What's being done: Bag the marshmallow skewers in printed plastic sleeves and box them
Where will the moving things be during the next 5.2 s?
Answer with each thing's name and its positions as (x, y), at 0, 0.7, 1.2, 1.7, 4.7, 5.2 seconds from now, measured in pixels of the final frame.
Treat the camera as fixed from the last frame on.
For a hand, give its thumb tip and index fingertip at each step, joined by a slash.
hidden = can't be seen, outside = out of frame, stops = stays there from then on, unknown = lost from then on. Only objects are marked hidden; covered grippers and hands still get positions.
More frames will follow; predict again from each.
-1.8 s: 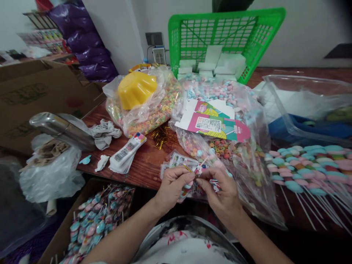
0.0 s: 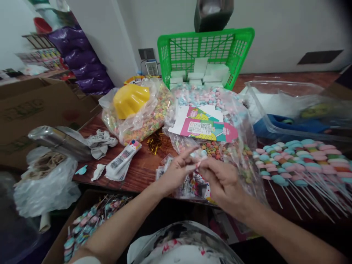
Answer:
marshmallow skewer in printed sleeve: (199, 156) (186, 228) hidden hidden hidden hidden
printed plastic sleeve: hidden hidden hidden (195, 189) (195, 182) (190, 183)
left hand: (198, 167)/(203, 155) (173, 178)/(169, 190) unknown
right hand: (205, 169)/(202, 176) (193, 190)/(192, 201) (177, 195)/(176, 195) (308, 178)/(309, 180) unknown

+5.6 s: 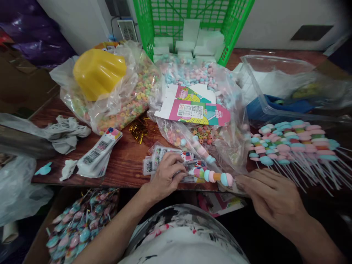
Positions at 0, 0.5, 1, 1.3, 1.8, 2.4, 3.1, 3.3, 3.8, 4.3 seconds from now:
pastel marshmallow skewer: (210, 176) (208, 187) (211, 195) (213, 195) (205, 194) (202, 196) (198, 186) (202, 192) (196, 193) (182, 192)
printed plastic sleeve: (184, 175) (189, 186) (206, 198) (209, 198) (200, 196) (204, 197) (200, 187) (204, 194) (198, 194) (182, 194)
left hand: (186, 172)/(187, 173) (210, 209)/(202, 187) (224, 228)/(220, 179) (218, 217)/(223, 167) (206, 226)/(204, 193) (219, 219)/(203, 205) (214, 208)/(207, 194) (220, 215)/(214, 193) (200, 184)/(198, 193) (184, 173)/(188, 170)
right hand: (247, 186)/(234, 182) (248, 190)/(234, 188) (239, 189)/(233, 196) (236, 188)/(231, 195) (236, 183)/(234, 191) (229, 177)/(224, 186) (242, 176)/(229, 181) (224, 188)/(216, 190) (207, 180)/(203, 182) (188, 177)/(186, 181)

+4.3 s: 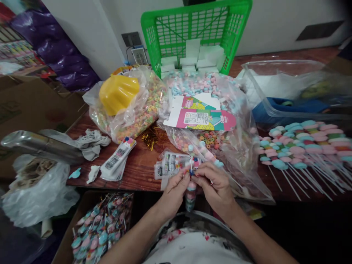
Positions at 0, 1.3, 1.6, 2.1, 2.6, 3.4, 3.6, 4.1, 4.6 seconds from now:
pastel marshmallow skewer: (191, 193) (171, 202) (156, 208) (139, 186) (138, 186) (145, 184) (145, 185) (159, 182) (159, 195)
printed plastic sleeve: (191, 193) (171, 202) (156, 208) (139, 186) (137, 188) (145, 184) (145, 185) (159, 182) (159, 198)
gold twist tie: hidden hidden hidden hidden (161, 136) (151, 159) (152, 164) (164, 170) (173, 172)
left hand: (191, 175)/(196, 173) (183, 188)/(181, 200) (170, 194)/(170, 203) (143, 175)/(147, 180) (142, 169)/(146, 172) (150, 165)/(152, 169) (153, 165)/(156, 167) (159, 170)/(165, 170) (168, 174)/(170, 174)
right hand: (196, 178)/(194, 182) (193, 185)/(180, 184) (176, 187)/(177, 194) (165, 141)/(167, 144) (167, 136)/(166, 139) (161, 156)/(154, 160) (157, 165)/(148, 166) (166, 169)/(169, 175) (181, 171)/(174, 172)

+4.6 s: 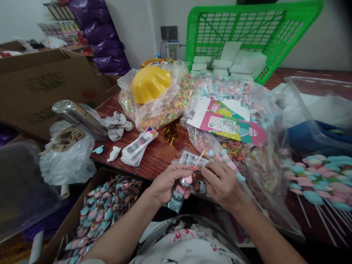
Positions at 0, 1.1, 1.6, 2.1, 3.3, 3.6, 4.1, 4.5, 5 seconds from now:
pastel marshmallow skewer: (181, 191) (188, 200) (196, 199) (208, 190) (207, 227) (217, 186) (235, 167) (184, 182) (146, 206)
printed plastic sleeve: (180, 193) (188, 200) (196, 199) (208, 190) (207, 227) (217, 186) (235, 167) (184, 182) (146, 206)
gold twist tie: (197, 172) (197, 175) (203, 178) (208, 179) (223, 243) (231, 213) (195, 212) (175, 211) (156, 210)
left hand: (194, 172)/(194, 173) (198, 178)/(198, 181) (205, 181)/(202, 187) (215, 187)/(213, 194) (222, 254)/(232, 243) (218, 202)/(224, 192) (231, 165)/(253, 148) (185, 160)/(198, 153) (146, 203)/(151, 197)
right hand: (206, 173)/(197, 172) (206, 185)/(198, 178) (210, 180)/(198, 171) (214, 188)/(214, 192) (236, 248)/(223, 243) (243, 219)/(232, 216) (230, 185)/(226, 190) (210, 181)/(202, 182) (159, 199)/(156, 207)

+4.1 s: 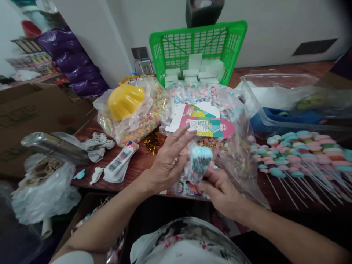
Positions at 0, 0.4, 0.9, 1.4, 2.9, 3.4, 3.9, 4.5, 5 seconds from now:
pastel marshmallow skewer: (198, 163) (156, 187) (129, 221) hidden hidden hidden hidden hidden hidden
printed plastic sleeve: (198, 163) (156, 187) (129, 221) hidden hidden hidden hidden hidden hidden
gold twist tie: (170, 212) (155, 217) (140, 222) hidden hidden hidden hidden hidden hidden
pastel marshmallow skewer: hidden hidden hidden hidden hidden hidden (232, 173) (208, 178) (209, 176)
printed plastic sleeve: hidden hidden (195, 190) (195, 190) (185, 165) (187, 171) (185, 173) (178, 177) (182, 176)
left hand: (191, 162)/(201, 144) (151, 166)/(168, 158) (130, 217)/(136, 211) (168, 186)/(172, 180) (182, 166)/(184, 169) (182, 169)/(180, 174) (179, 170)/(180, 173) (182, 171)/(182, 172) (183, 174)/(185, 176)
right hand: (196, 179)/(193, 184) (179, 180)/(175, 183) (142, 209)/(140, 219) (180, 210)/(173, 209) outside unknown

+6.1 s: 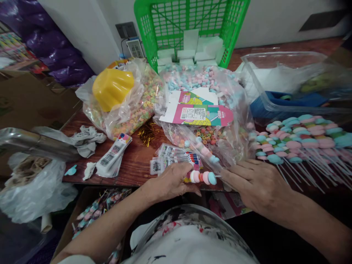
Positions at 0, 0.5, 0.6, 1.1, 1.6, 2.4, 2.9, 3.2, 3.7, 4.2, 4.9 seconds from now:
pastel marshmallow skewer: (197, 177) (199, 186) (201, 188) (202, 195) (205, 194) (205, 187) (203, 183) (201, 185) (195, 187) (190, 176) (181, 165)
printed plastic sleeve: (185, 178) (189, 186) (191, 192) (189, 198) (194, 195) (199, 190) (197, 187) (197, 186) (195, 187) (190, 176) (181, 165)
left hand: (203, 195)/(195, 179) (206, 216)/(213, 183) (200, 222)/(213, 168) (198, 236)/(204, 209) (212, 221)/(205, 204) (215, 227)/(211, 200) (208, 215)/(215, 182) (208, 215)/(219, 175) (211, 224)/(214, 187) (195, 167)/(197, 180) (181, 168)/(191, 167)
right hand: (236, 178)/(221, 179) (231, 186)/(221, 186) (235, 184)/(223, 185) (243, 197)/(227, 190) (247, 201)/(229, 192) (234, 189)/(222, 183) (236, 177)/(227, 179) (229, 182)/(220, 187) (211, 190)/(203, 192) (211, 166)/(201, 152) (189, 167)/(179, 165)

